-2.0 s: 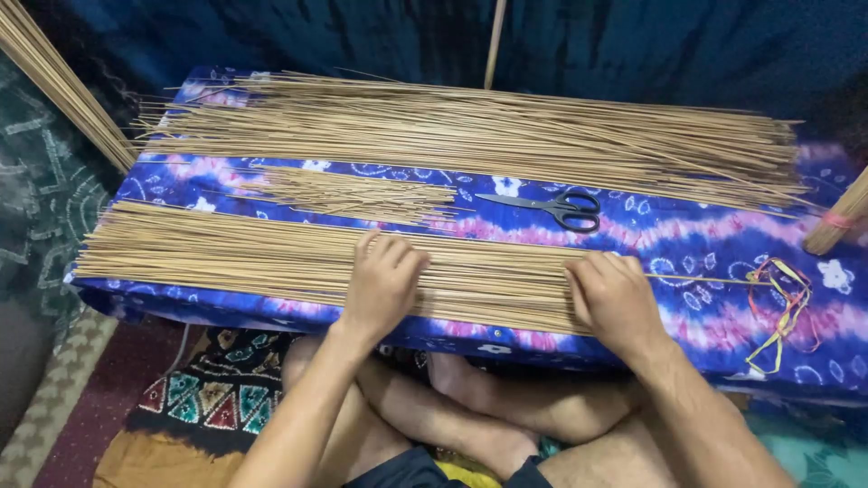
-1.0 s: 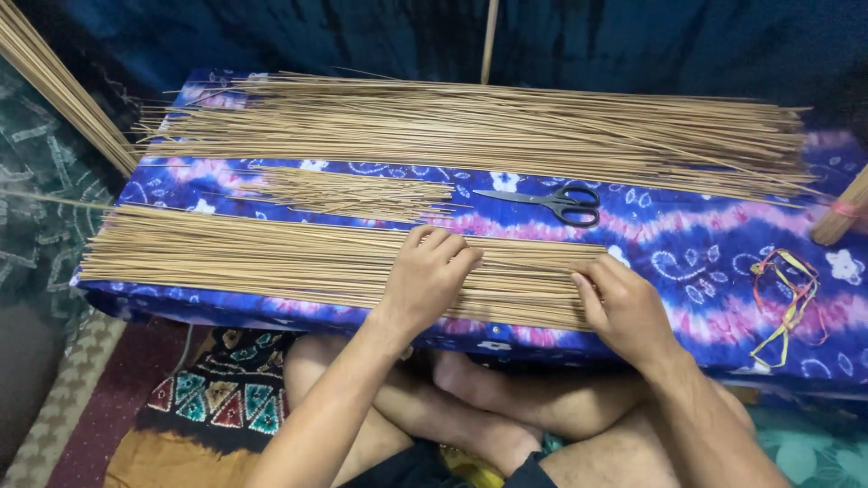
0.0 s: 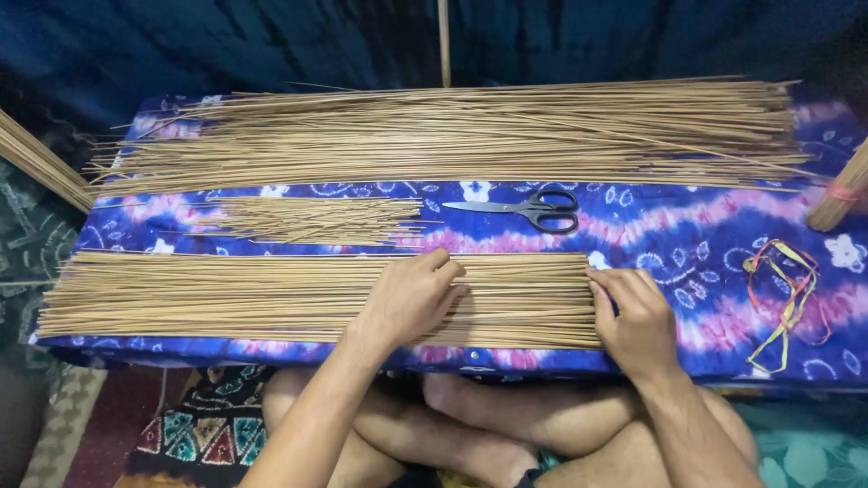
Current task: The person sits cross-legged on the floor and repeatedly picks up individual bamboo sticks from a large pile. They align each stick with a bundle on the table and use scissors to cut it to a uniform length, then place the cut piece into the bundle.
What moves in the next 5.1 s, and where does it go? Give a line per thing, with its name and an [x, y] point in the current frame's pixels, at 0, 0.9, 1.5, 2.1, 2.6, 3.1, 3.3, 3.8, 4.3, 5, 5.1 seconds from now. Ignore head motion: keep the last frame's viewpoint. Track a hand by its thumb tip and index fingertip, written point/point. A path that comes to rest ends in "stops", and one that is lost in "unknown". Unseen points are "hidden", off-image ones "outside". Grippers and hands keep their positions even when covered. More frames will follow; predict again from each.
pair of thin bamboo sticks: [312, 275] [319, 273] [316, 276] [296, 314] [283, 340] [301, 341] [305, 346] [299, 354] [306, 346] [349, 322] [360, 323]
left hand: [459, 288]/[453, 280] [453, 301]/[448, 290] [452, 300]/[458, 282] [422, 322]/[449, 303] [450, 329]/[447, 335] [455, 332]/[469, 332] [462, 331]/[475, 328] [463, 339]/[470, 339] [474, 330]/[474, 333] [467, 322]/[460, 331] [461, 322]/[449, 328]
right hand: [592, 281]/[583, 273] [590, 285]/[584, 278] [586, 290]/[581, 286] [607, 298]/[612, 281] [607, 297]/[613, 280] [602, 310]/[618, 281] [612, 312]/[632, 277] [608, 320]/[645, 278] [500, 338]/[501, 338] [502, 338]/[498, 339] [518, 339]/[514, 340]

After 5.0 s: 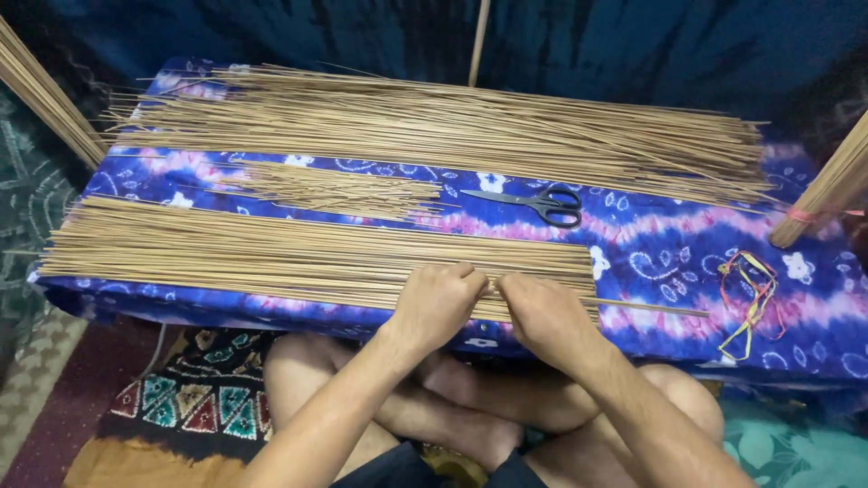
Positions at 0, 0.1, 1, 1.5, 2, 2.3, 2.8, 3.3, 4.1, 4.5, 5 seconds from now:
pair of thin bamboo sticks: [373, 274] [383, 275] [525, 288] [524, 297] [516, 298] [549, 306] [554, 325] [541, 342] [488, 343] stops
left hand: [481, 283]/[473, 291] [475, 282]/[464, 287] [458, 270]/[451, 264] [479, 285]/[475, 271] [492, 294]/[489, 277] [459, 280]/[452, 261] [480, 281]/[474, 254] [455, 254]/[460, 240] [440, 257]/[432, 244] [439, 261]/[431, 248] [445, 264]/[439, 249]
right hand: [511, 300]/[506, 301] [525, 302]/[521, 303] [584, 308]/[578, 308] [550, 316]/[543, 315] [523, 320]/[514, 311] [565, 325]/[553, 301] [541, 317]/[526, 312] [513, 304]/[491, 298] [543, 244]/[538, 231] [565, 213]/[559, 199] [566, 223]/[569, 207]

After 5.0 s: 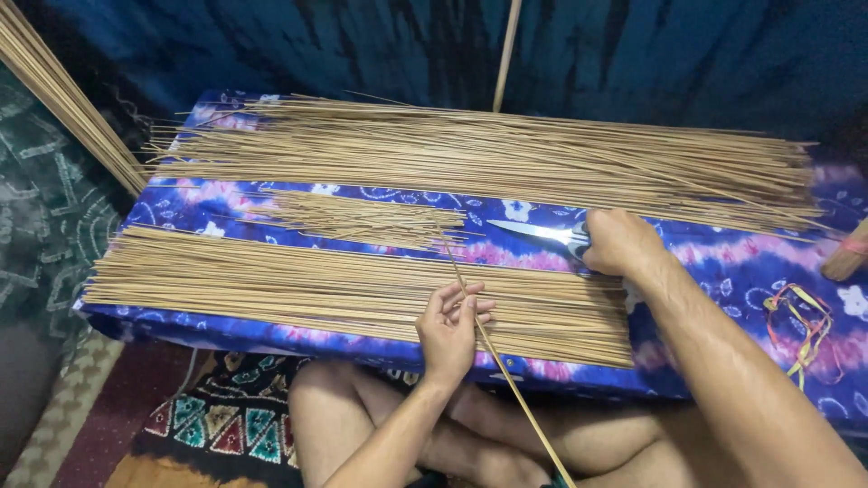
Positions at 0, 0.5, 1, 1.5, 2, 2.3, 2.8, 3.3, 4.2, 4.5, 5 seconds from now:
black-handled scissors: [564, 237] [554, 268] [511, 285] [506, 287] [512, 291] [516, 290] [524, 290] [519, 278] [524, 274] [555, 235] [559, 241]
pair of thin bamboo sticks: [510, 380] [524, 403] [519, 399] [520, 399] [519, 395] [519, 396] [515, 397] [520, 406] [526, 422] [526, 422] [521, 408]
left hand: [470, 298]/[463, 283] [476, 298]/[469, 283] [479, 302]/[475, 289] [480, 304]/[478, 290] [481, 307]/[480, 297] [482, 308]/[480, 297] [482, 310]/[482, 299] [480, 308]/[479, 296] [482, 305]/[479, 291] stops
right hand: [596, 254]/[599, 237] [555, 299]/[597, 287] [520, 318]/[562, 301] [523, 318]/[556, 304] [530, 316]/[560, 300] [530, 322]/[563, 301] [541, 312]/[572, 299] [537, 295]/[568, 283] [548, 279]/[561, 275] [559, 244]/[591, 244] [571, 255]/[584, 228]

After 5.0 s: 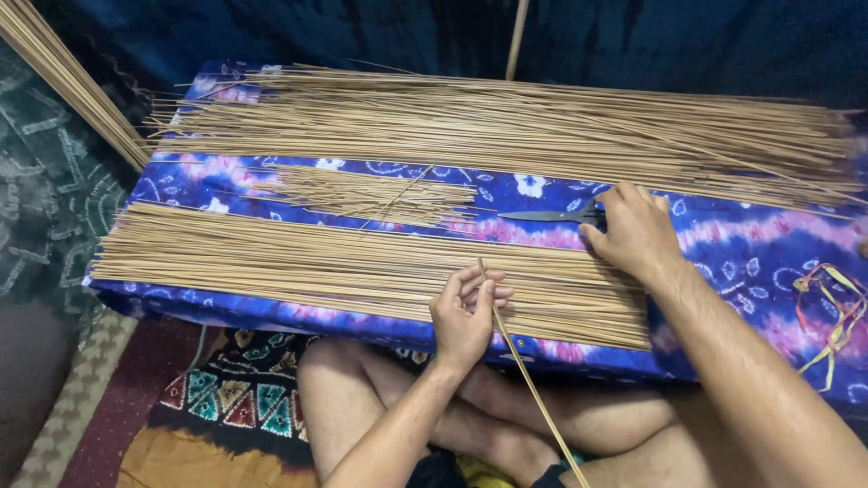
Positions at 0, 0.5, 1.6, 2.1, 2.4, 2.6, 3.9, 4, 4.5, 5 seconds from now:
pair of thin bamboo sticks: [533, 388] [535, 343] [568, 304] [530, 291] [475, 279] [463, 273] [512, 276] [513, 276] [512, 279] hidden
left hand: [489, 282]/[484, 266] [425, 226]/[413, 216] [513, 290]/[509, 287] [503, 296]/[499, 289] [467, 278]/[464, 278] [456, 276]/[453, 274] [493, 283]/[488, 280] [491, 283]/[486, 280] [498, 283]/[499, 269] [505, 305]/[501, 261]
right hand: [587, 232]/[601, 203] [513, 312]/[508, 341] [545, 300]/[542, 303] [566, 299]/[570, 305] [600, 296]/[601, 300] [609, 291]/[613, 294] [644, 301]/[648, 289] [643, 303]/[644, 290] [636, 306]/[637, 291] [614, 336]/[663, 281]

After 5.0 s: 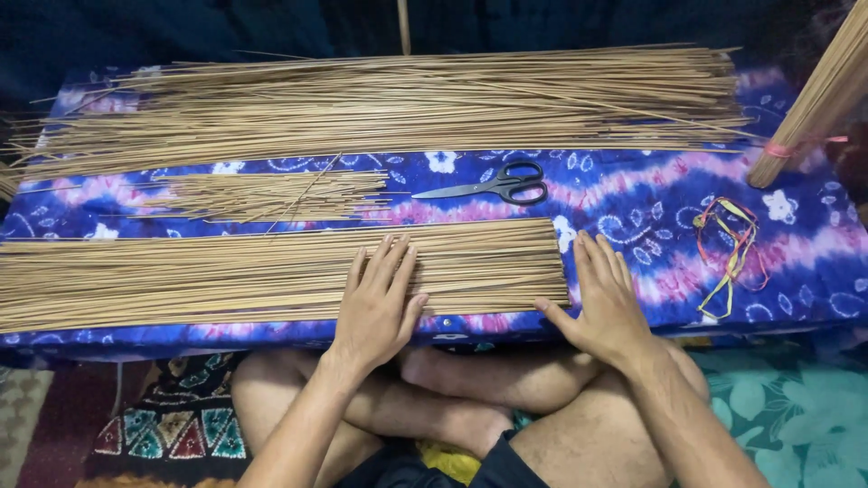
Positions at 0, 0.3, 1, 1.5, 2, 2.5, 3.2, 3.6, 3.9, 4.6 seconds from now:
right hand: [538, 304]/[578, 243] [529, 312]/[571, 249] [527, 320]/[571, 252] [537, 318]/[578, 255] [537, 303]/[572, 247] [535, 295]/[571, 244] [437, 243]/[437, 214] [317, 211]/[314, 197] [305, 199]/[305, 183] [302, 193]/[308, 178]

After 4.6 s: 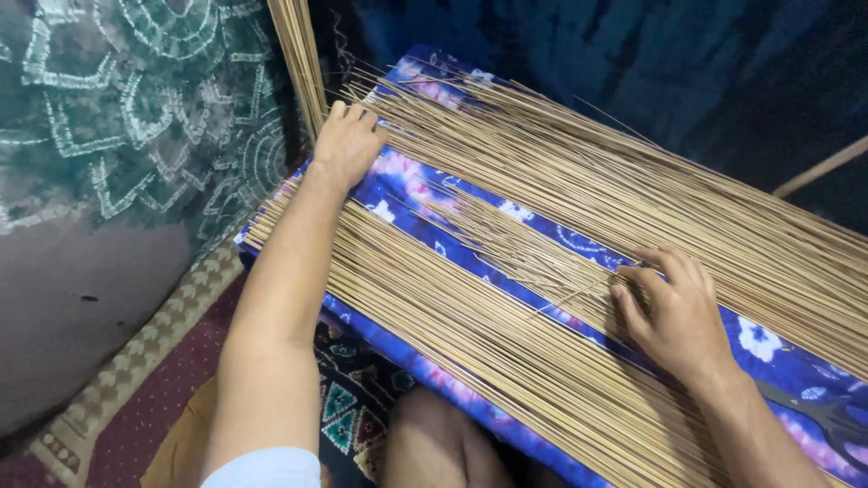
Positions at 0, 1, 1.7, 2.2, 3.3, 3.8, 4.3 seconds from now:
left hand: [374, 139]/[373, 136] [605, 277]/[613, 272] [611, 286]/[611, 284] [561, 299]/[576, 272] [532, 292]/[554, 244] [543, 287]/[570, 245] [662, 261]/[676, 247]
right hand: [615, 293]/[624, 277] [646, 285]/[651, 282] [682, 331]/[682, 315] [665, 329]/[665, 316] [639, 349]/[652, 308] [638, 346]/[651, 311] [809, 327]/[818, 321]

